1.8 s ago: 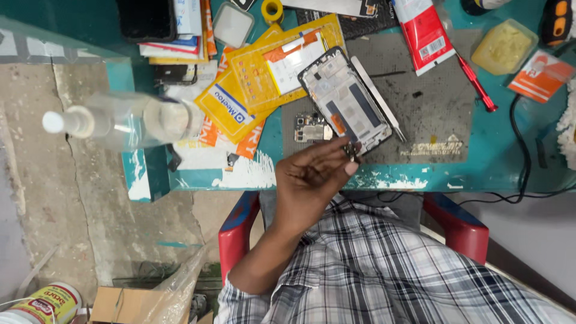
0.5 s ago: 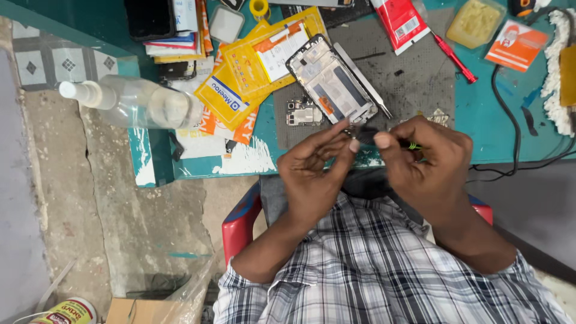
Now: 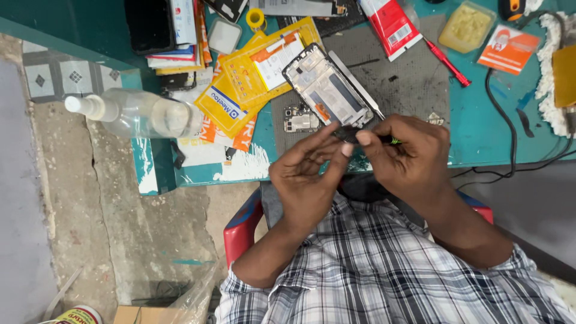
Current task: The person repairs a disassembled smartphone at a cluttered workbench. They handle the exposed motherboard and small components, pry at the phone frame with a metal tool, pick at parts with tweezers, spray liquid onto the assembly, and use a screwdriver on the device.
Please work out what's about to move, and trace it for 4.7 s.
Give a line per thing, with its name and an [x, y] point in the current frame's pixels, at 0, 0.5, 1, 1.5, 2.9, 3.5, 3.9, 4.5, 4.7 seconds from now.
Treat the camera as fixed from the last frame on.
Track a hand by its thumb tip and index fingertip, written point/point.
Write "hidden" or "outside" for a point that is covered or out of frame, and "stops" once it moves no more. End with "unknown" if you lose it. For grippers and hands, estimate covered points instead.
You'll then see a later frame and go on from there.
small dark circuit board: [342, 136] [351, 136] [353, 141] [353, 135] [353, 142] [354, 143] [367, 151] [355, 145] [354, 144]
black and green cleaning brush: [373, 138] [389, 140] [382, 148] [437, 127] [423, 122] [445, 116] [402, 148] [396, 150] [396, 145]
left hand: [344, 149]/[331, 125] [346, 143]/[341, 127] [348, 147]/[347, 134] [344, 150]/[347, 135] [343, 149]/[350, 133] [341, 146]/[350, 133] [356, 161]/[362, 145] [350, 155]/[348, 144] [353, 155]/[349, 148]
right hand: [364, 132]/[381, 141] [361, 142]/[369, 132] [370, 137]/[395, 152] [384, 140]/[413, 133] [369, 142]/[402, 137] [415, 117]/[428, 109] [381, 156]/[391, 158] [380, 148]/[402, 150] [369, 143]/[397, 153]

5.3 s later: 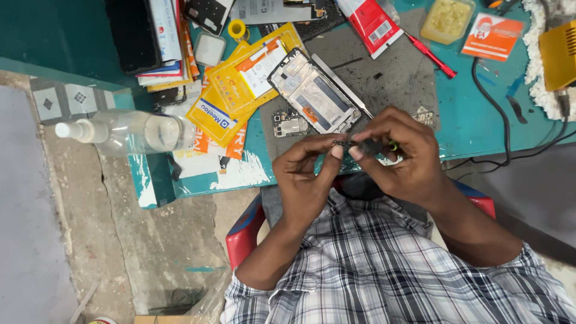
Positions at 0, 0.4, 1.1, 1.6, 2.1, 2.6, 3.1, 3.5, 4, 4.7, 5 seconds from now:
small dark circuit board: [345, 144] [346, 141] [363, 138] [347, 137] [348, 148] [346, 148] [343, 153] [341, 156] [334, 155] [325, 153] [327, 151]
black and green cleaning brush: [380, 147] [392, 145] [411, 132] [404, 133] [405, 127] [397, 123] [395, 131] [413, 123] [395, 149] [354, 154] [390, 136]
left hand: [336, 150]/[335, 142] [340, 151]/[334, 123] [351, 155]/[351, 141] [339, 148]/[340, 146] [342, 158]/[342, 157] [338, 160]/[336, 159] [338, 165]/[334, 164] [333, 167]/[328, 170] [341, 170]/[336, 172] [320, 164]/[317, 163] [322, 165]/[319, 168]
right hand: [355, 153]/[363, 139] [361, 149]/[362, 133] [380, 131]/[379, 130] [380, 132]/[407, 142] [359, 153]/[404, 149] [357, 144]/[404, 144] [353, 155]/[402, 150] [366, 137]/[415, 143] [357, 157]/[405, 160] [340, 151]/[364, 161] [352, 129]/[384, 145]

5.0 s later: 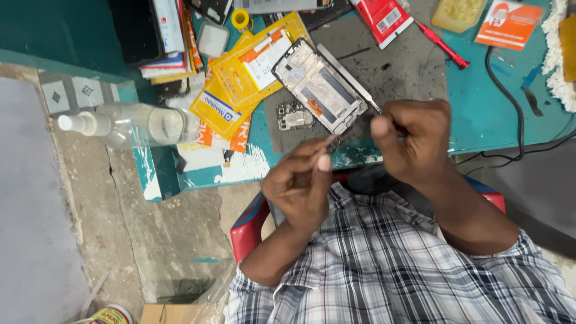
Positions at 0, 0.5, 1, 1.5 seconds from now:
small dark circuit board: [332, 144] [338, 144] [342, 138] [352, 135]
black and green cleaning brush: [398, 130] [385, 122] [390, 122] [395, 144]
left hand: [326, 159]/[324, 161] [333, 154]/[328, 154] [326, 151]/[323, 153] [332, 145]/[336, 139]
right hand: [358, 122]/[390, 139] [343, 146]/[395, 144] [360, 123]/[406, 136] [360, 139]/[365, 127]

